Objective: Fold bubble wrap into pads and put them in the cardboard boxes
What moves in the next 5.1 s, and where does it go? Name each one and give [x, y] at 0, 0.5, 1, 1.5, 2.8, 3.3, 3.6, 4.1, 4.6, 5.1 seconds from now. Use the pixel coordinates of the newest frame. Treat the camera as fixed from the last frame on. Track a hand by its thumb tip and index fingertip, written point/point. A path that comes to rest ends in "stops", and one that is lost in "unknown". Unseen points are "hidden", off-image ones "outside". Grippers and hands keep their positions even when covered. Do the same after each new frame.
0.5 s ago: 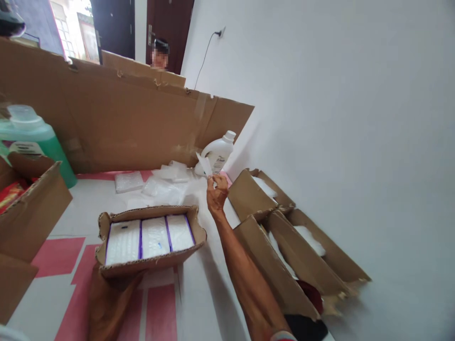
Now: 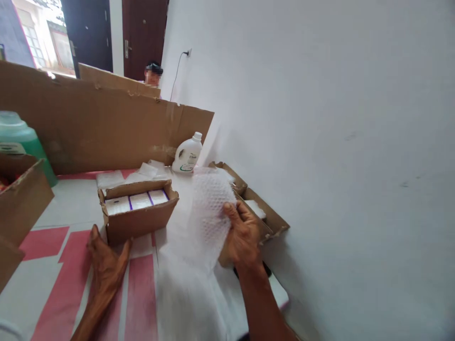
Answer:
bubble wrap sheet: [210, 213] outside outside outside [157, 316] [151, 322] outside [152, 339] [148, 322] [151, 317]
right hand: [226, 203]/[225, 206] [191, 294]/[184, 284] [173, 273]/[172, 267] outside [121, 327]/[138, 278] outside/[200, 290] outside/[203, 320] [219, 323]/[211, 319] [213, 310]/[212, 316] [213, 310]/[213, 315]

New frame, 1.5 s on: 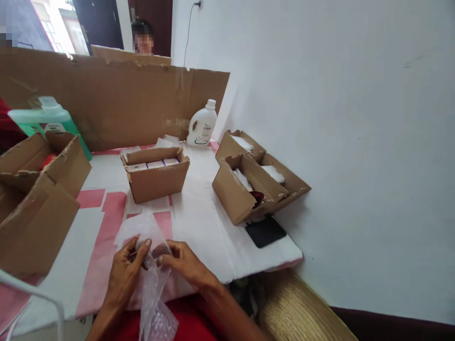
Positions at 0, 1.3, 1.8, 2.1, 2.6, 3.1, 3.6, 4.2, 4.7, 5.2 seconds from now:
bubble wrap sheet: [151, 270] [176, 251] [171, 253] [170, 266] [172, 262] [168, 252] [171, 249] [166, 251] stops
left hand: [152, 243]/[147, 253] [148, 254]/[145, 231] [149, 282]/[143, 245] [114, 303]/[129, 278] [115, 284]/[118, 272] [116, 260]/[115, 259] [120, 257]/[115, 252] [160, 285]/[167, 263] [159, 285]/[168, 262] [146, 284]/[147, 261]
right hand: [155, 258]/[153, 258] [149, 253]/[159, 225] [206, 275]/[211, 236] [228, 281]/[213, 257] [227, 260]/[221, 257] [222, 251]/[221, 255] [222, 251]/[222, 254] [227, 252]/[225, 246] [186, 271]/[200, 239] [190, 269]/[197, 244]

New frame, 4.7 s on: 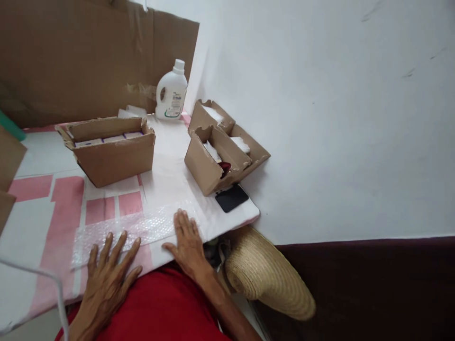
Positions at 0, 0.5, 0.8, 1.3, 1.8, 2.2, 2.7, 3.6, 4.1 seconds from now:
bubble wrap sheet: [134, 234] [133, 233] [139, 231] [140, 230] [166, 221] [165, 218] [169, 217] [150, 230] [153, 221]
left hand: [132, 264]/[139, 242] [115, 268]/[113, 247] [82, 266]/[71, 270] [80, 260]/[73, 268] [162, 228]/[160, 231] [165, 230]/[164, 231] [150, 224]/[153, 221] [127, 254]/[123, 243] [151, 247]/[158, 228]
right hand: [160, 246]/[172, 215] [163, 244]/[168, 220] [134, 262]/[132, 244] [134, 262]/[131, 244] [142, 260]/[134, 249] [146, 261]/[137, 260] [164, 244]/[158, 233] [165, 245]/[159, 248] [163, 233]/[162, 227]

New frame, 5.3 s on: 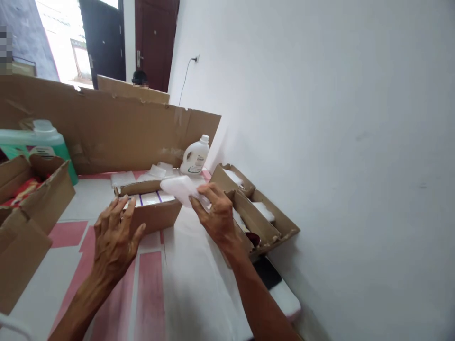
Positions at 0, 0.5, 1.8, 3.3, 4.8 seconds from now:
cardboard box of white and purple packs: [149, 206] [149, 206] [151, 219] [215, 184] [213, 186]
bubble wrap sheet: [183, 189] [149, 208] [218, 181] stops
cardboard box of red packets: [32, 192] [32, 192] [32, 192] hidden [115, 193]
left hand: [141, 228]/[138, 204] [135, 223]/[139, 215] [127, 243]/[117, 230] [213, 200]/[205, 189] [112, 198]/[119, 193]
right hand: [193, 198]/[190, 198] [153, 212]/[151, 211] [187, 233]/[186, 215] [202, 245]/[207, 233] [181, 178]/[178, 180]

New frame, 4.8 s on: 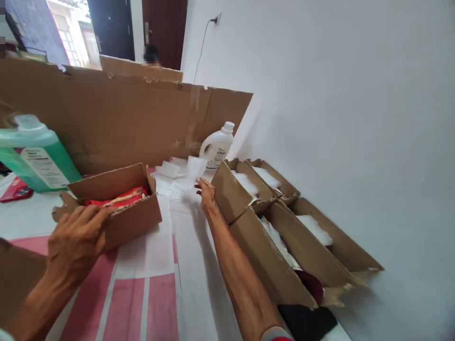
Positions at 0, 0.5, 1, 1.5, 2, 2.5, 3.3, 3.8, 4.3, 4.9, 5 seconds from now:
cardboard box of red packets: [114, 207] [155, 227] [170, 261] [170, 262] [170, 262] [166, 252] stops
small bubble wrap sheet: [196, 169] [236, 208] outside outside outside outside outside outside outside outside outside
left hand: [104, 222]/[115, 212] [149, 260]/[165, 254] outside/[188, 318] outside outside outside outside outside outside/[170, 340] outside/[164, 332] outside
right hand: [196, 180]/[192, 181] [248, 222]/[244, 224] outside outside [203, 306]/[210, 270] [180, 309]/[184, 271] outside [206, 330]/[203, 339] outside/[186, 316] outside/[204, 312] outside/[204, 339]

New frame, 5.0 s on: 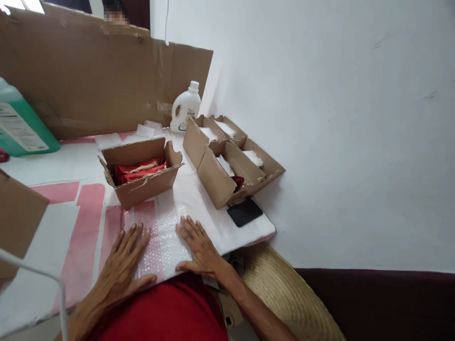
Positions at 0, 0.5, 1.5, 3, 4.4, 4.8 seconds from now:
small bubble wrap sheet: [160, 246] [160, 260] [158, 243] [161, 242] [174, 237] [173, 237]
left hand: [152, 271]/[149, 234] [119, 295]/[136, 268] [135, 260]/[130, 266] [133, 243]/[132, 236] [154, 263]/[164, 249] [147, 262]/[162, 249]
right hand: [175, 267]/[177, 225] [190, 266]/[182, 249] [190, 241]/[189, 245] [152, 268]/[150, 271] [172, 259]/[167, 263] [165, 269]/[162, 255]

